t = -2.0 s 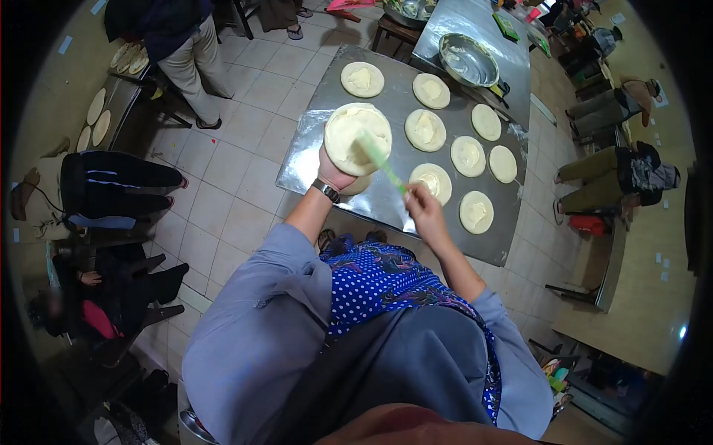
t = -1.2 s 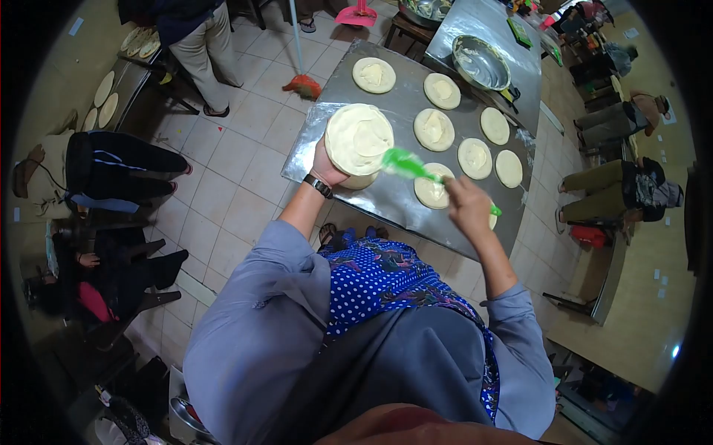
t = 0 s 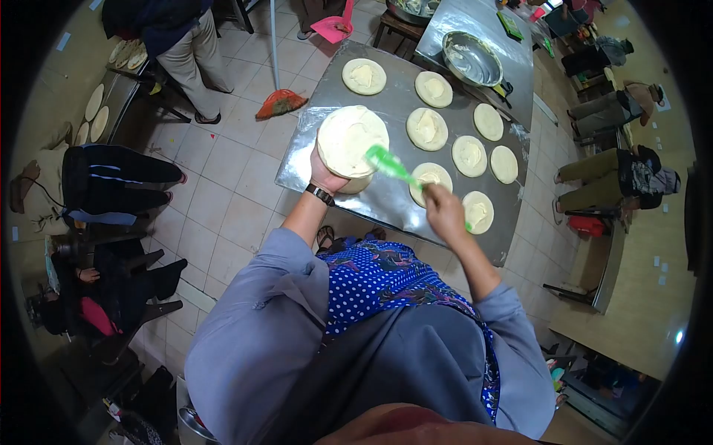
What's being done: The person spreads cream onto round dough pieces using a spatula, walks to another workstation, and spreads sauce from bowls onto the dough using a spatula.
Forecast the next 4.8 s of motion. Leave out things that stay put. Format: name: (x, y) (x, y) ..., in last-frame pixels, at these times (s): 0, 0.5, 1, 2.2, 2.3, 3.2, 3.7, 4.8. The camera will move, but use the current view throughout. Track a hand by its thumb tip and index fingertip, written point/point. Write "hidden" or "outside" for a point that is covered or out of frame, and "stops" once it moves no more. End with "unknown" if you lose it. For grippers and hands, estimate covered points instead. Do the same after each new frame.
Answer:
round dough piece with cream: (353, 141) (373, 145) (363, 143) (383, 132) (382, 125) (407, 130) (401, 143) (356, 114)
green spatula with cream: (409, 178) (402, 156) (401, 181) (437, 137) (433, 146) (439, 151) (472, 140) (416, 141)
left hand: (324, 131)/(352, 121) (347, 130)/(375, 125) (339, 131)/(364, 125) (355, 124)/(376, 114) (354, 119)/(373, 107) (381, 121)/(400, 112) (374, 132)/(395, 125) (325, 83)/(326, 82)
right hand: (428, 197)/(425, 189) (413, 179)/(412, 173) (422, 190)/(420, 181) (451, 154)/(446, 151) (447, 164)/(443, 161) (457, 155)/(454, 147) (488, 148)/(484, 141) (431, 155)/(430, 154)

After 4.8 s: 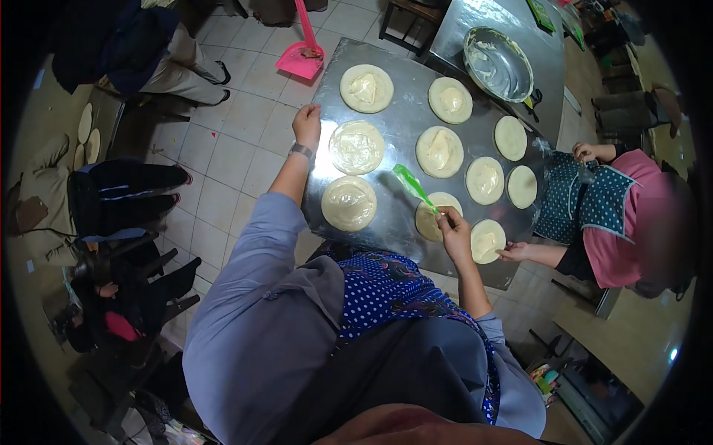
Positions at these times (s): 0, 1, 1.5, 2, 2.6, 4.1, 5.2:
round dough piece with cream: (367, 88) (368, 109) (380, 168) (401, 190) (403, 204) (384, 184) (387, 203)
green spatula with cream: (423, 196) (436, 196) (423, 212) (411, 230) (440, 208) (392, 244) (425, 200)
left hand: (319, 109)/(320, 107) (347, 94)/(380, 88) (346, 156)/(384, 144) (374, 172)/(413, 170) (380, 182)/(415, 177) (352, 163)/(388, 155) (358, 167)/(396, 169)
right hand: (437, 216)/(437, 212) (452, 220)/(454, 209) (437, 233)/(436, 222) (430, 248)/(430, 238) (454, 227)/(453, 214) (414, 259)/(411, 256) (450, 215)/(443, 206)

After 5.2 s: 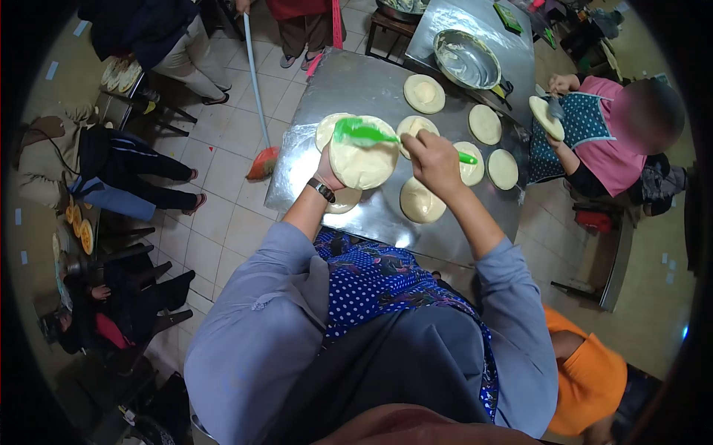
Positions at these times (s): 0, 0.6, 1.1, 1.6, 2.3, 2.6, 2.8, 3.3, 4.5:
round dough piece with cream: (363, 152) (356, 134) (339, 131) (334, 120) (339, 98) (343, 85) (343, 79) (340, 78) hidden
green spatula with cream: (396, 140) (375, 154) (413, 162) (402, 156) (440, 93) (460, 73) (463, 70) (455, 70) hidden
left hand: (336, 124)/(370, 127) (326, 118)/(359, 114) (312, 115)/(345, 110) (312, 113)/(336, 103) (310, 89)/(341, 86) (312, 76)/(345, 82) (312, 71)/(341, 75) (297, 64)/(309, 76) (306, 366)/(310, 364)
right hand: (421, 153)/(412, 142) (390, 175)/(389, 171) (429, 174)/(425, 165) (415, 168)/(415, 162) (443, 106)/(445, 103) (462, 73)/(461, 72) (468, 76)/(467, 77) (466, 66)/(463, 68) (252, 298)/(245, 299)

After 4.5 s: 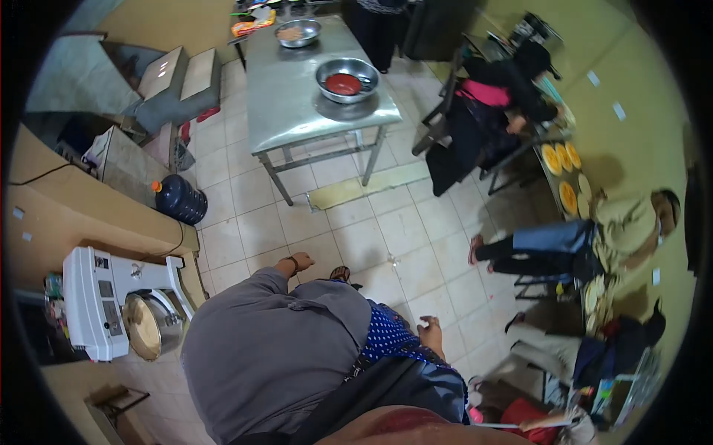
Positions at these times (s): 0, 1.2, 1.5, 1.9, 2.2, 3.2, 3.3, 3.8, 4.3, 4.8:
clear plastic cup: hidden hidden (260, 14) (260, 14) (260, 14) (262, 11) (267, 9) (281, 14) stops
left hand: (314, 263)/(309, 261) (226, 276)/(224, 275) (170, 217)/(171, 221) (157, 188)/(157, 190) (159, 145)/(159, 148) (203, 29)/(203, 27) (208, 22)/(210, 20) (234, 16)/(235, 14) (231, 8)/(234, 8) (241, 14)/(247, 15)
right hand: (422, 325)/(426, 318) (254, 180)/(253, 179) (209, 155)/(208, 154) (194, 107)/(194, 108) (194, 69)/(194, 69) (253, 10)/(253, 9) (257, 8)/(258, 6) (251, 13)/(254, 13) (236, 8)/(237, 11) (236, 9)/(238, 13)

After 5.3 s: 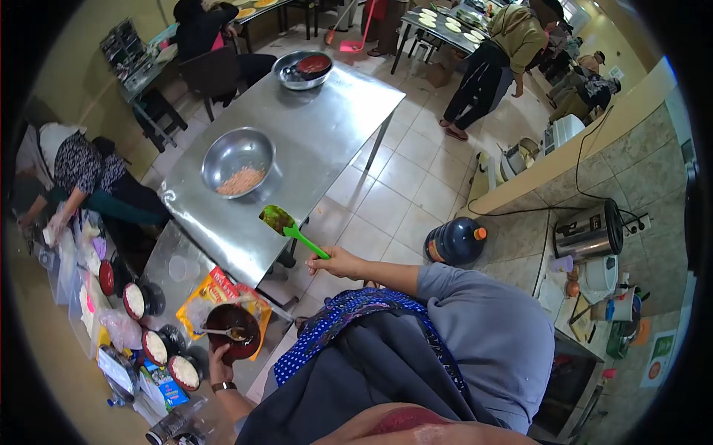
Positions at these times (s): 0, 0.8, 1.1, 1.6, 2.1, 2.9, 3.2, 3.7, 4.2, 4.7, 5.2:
green spatula with dark sauce: (294, 231) (445, 112) (461, 89) (465, 57) (456, 35) (445, 13) (448, 15) (438, 7) (431, 14) (436, 15) (435, 20)
red and black sauce bowl: (232, 332) (418, 122) (437, 94) (449, 65) (444, 39) (438, 19) (435, 17) (425, 12) (422, 12) (419, 12) (415, 12)
metal spoon: (224, 332) (410, 117) (430, 88) (452, 50) (441, 34) (434, 12) (429, 10) (422, 5) (417, 4) (413, 5) (410, 5)
left hand: (227, 347)/(219, 332) (410, 116)/(406, 116) (422, 75)/(420, 75) (448, 40)/(447, 37) (441, 25)/(439, 26) (439, 10)/(437, 13) (434, 8)/(433, 12) (427, 3)/(423, 5) (423, 3)/(420, 6) (417, 3)/(417, 6) (414, 4)/(414, 7)
right hand: (309, 263)/(310, 264) (442, 120)/(438, 124) (457, 92)/(453, 97) (466, 61)/(462, 66) (458, 35)/(456, 41) (448, 15)/(447, 18) (449, 16)/(449, 18) (448, 10)/(445, 9) (438, 15)/(435, 17) (442, 17)/(439, 18) (443, 25)/(442, 23)

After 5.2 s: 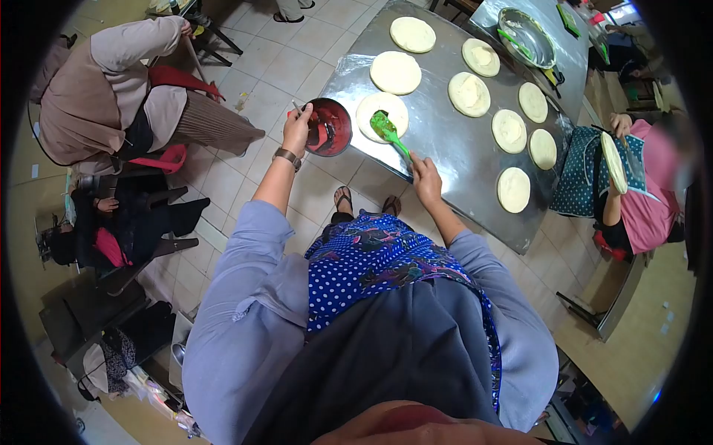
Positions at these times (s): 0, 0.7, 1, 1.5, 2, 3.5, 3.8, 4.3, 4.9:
green spatula with dark sauce: (394, 139) (353, 113) (349, 128) (384, 110) (409, 80) (361, 70) (365, 73) (365, 83) (426, 58)
red and black sauce bowl: (325, 127) (333, 116) (331, 108) (344, 81) (353, 70) (349, 62) (351, 63) (359, 60) (374, 45)
metal spoon: (301, 112) (326, 92) (326, 82) (322, 60) (332, 54) (323, 43) (331, 44) (340, 41) (349, 33)
left hand: (310, 104)/(313, 114) (337, 91)/(330, 87) (338, 83)/(333, 79) (337, 56)/(336, 67) (343, 47)/(344, 55) (340, 32)/(342, 38) (348, 35)/(346, 40) (355, 33)/(351, 37) (359, 23)/(365, 34)
right hand: (413, 167)/(411, 153) (400, 133)/(382, 117) (379, 141)/(371, 132) (402, 122)/(391, 120) (427, 103)/(425, 93) (395, 86)/(384, 78) (400, 86)/(391, 81) (387, 95)/(384, 94) (440, 69)/(434, 70)

